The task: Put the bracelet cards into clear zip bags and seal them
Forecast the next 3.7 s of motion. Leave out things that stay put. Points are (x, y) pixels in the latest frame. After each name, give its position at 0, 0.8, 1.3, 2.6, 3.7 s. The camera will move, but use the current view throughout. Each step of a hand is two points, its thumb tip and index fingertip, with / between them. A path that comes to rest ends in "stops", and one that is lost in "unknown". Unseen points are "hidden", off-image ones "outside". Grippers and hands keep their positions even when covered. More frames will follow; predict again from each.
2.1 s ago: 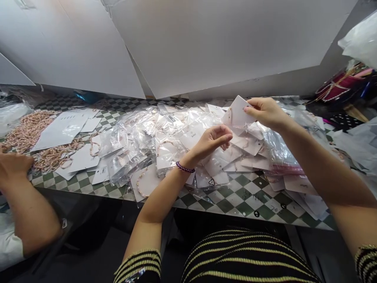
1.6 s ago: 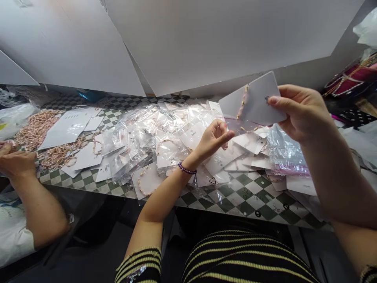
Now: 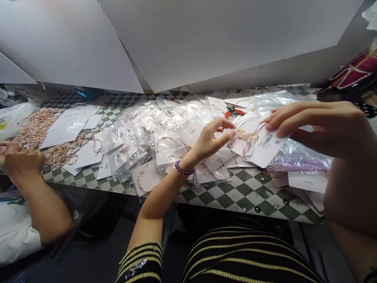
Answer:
white bracelet card: (261, 143) (246, 138) (259, 127) (245, 164) (246, 164)
clear plastic bag: (247, 149) (239, 146) (253, 132) (253, 147) (253, 150)
left hand: (236, 134)/(235, 130) (228, 126)/(225, 132) (238, 141)/(244, 120) (279, 122)/(277, 116) (282, 121)/(269, 119)
right hand: (282, 133)/(278, 142) (275, 138)/(260, 141) (300, 104)/(293, 86) (275, 120)/(298, 94) (281, 119)/(292, 98)

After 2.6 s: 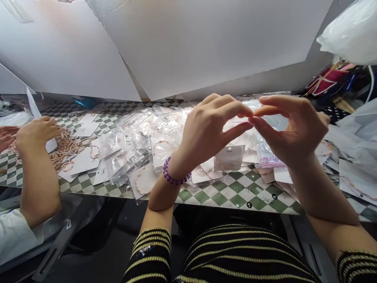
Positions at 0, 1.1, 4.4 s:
white bracelet card: (229, 158) (231, 158) (238, 199)
clear plastic bag: (234, 143) (235, 145) (246, 207)
left hand: (252, 122)/(251, 118) (254, 121)/(246, 120) (241, 223)/(243, 223)
right hand: (250, 121)/(259, 101) (254, 120)/(257, 103) (298, 221)/(281, 221)

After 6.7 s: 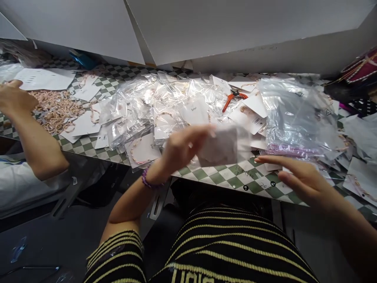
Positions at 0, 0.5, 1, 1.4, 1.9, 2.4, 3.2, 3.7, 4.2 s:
white bracelet card: (218, 145) (174, 95) stops
clear plastic bag: (224, 145) (176, 95) stops
clear plastic bag: hidden (288, 118) (259, 159) (237, 144) (238, 135) (244, 135) (240, 137) (230, 148) (220, 140)
left hand: (203, 135)/(212, 126) (179, 88)/(166, 67) (249, 164)/(263, 142) (220, 137)/(221, 138) (222, 137)/(227, 125) (237, 137)/(230, 122) (234, 126)/(233, 116) (230, 119)/(236, 116) (222, 107)/(224, 113)
right hand: (275, 174)/(259, 158) (283, 133)/(287, 116) (269, 162)/(250, 146) (262, 146)/(259, 124) (255, 135)/(258, 121) (256, 133)/(269, 114) (253, 132)/(261, 112) (294, 125)/(293, 122) (244, 74)/(258, 74)

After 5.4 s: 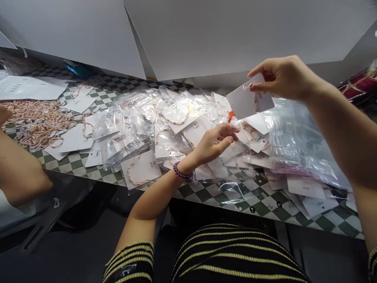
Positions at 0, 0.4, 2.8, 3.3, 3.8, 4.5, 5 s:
white bracelet card: (250, 97) hidden (241, 141) (263, 174) (287, 164) (274, 188) (282, 185)
clear plastic bag: (231, 167) (226, 166) (230, 161) (254, 175) (278, 169) (291, 155) (299, 153)
left hand: (232, 140)/(238, 133) (231, 141)/(235, 132) (230, 142)/(223, 131) (233, 174)/(241, 166) (258, 167)/(247, 161) (271, 119)/(250, 130) (343, 115)/(338, 90)

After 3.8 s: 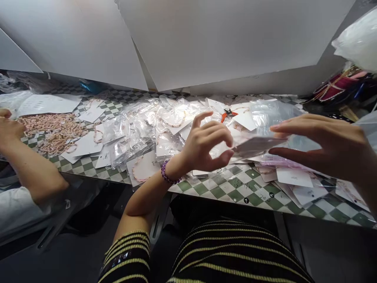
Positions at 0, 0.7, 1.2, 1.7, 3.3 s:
white bracelet card: (257, 146) (246, 164) (251, 161) (243, 157) (241, 156)
clear plastic bag: (250, 151) (256, 137) (260, 135) (253, 136) (249, 140)
left hand: (234, 150)/(229, 148) (232, 110)/(227, 121) (280, 104)/(277, 87) (285, 90)/(254, 109) (172, 121)/(181, 131)
right hand: (271, 151)/(271, 128) (316, 115)/(340, 68) (279, 120)/(370, 24) (276, 112)/(300, 89) (284, 116)/(314, 77)

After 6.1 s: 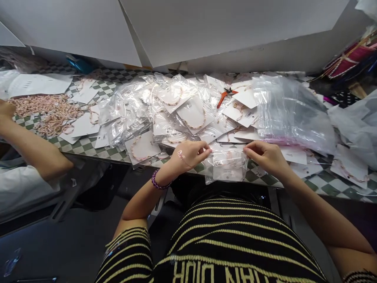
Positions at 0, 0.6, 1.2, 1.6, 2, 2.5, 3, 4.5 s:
white bracelet card: (227, 164) (227, 164) (233, 166) (232, 166) (231, 166) (232, 165) (233, 175) (234, 163)
clear plastic bag: (226, 163) (225, 162) (229, 163) (229, 163) (228, 164) (229, 163) (232, 173) (235, 162)
thin adhesive backing strip: (181, 155) (187, 157) (187, 158) (193, 157) (196, 157) (194, 159) (204, 174) hidden
left hand: (210, 150)/(208, 153) (211, 146)/(205, 150) (213, 145)/(208, 149) (218, 147)/(217, 142) (215, 146)/(214, 139) (220, 147)/(218, 138) (236, 185)/(236, 151) (214, 165)/(207, 163)
right hand: (245, 150)/(245, 153) (243, 150)/(245, 155) (245, 149)/(247, 154) (249, 150)/(254, 158) (247, 152)/(253, 157) (249, 153)/(250, 148) (239, 171)/(234, 152) (260, 164)/(267, 162)

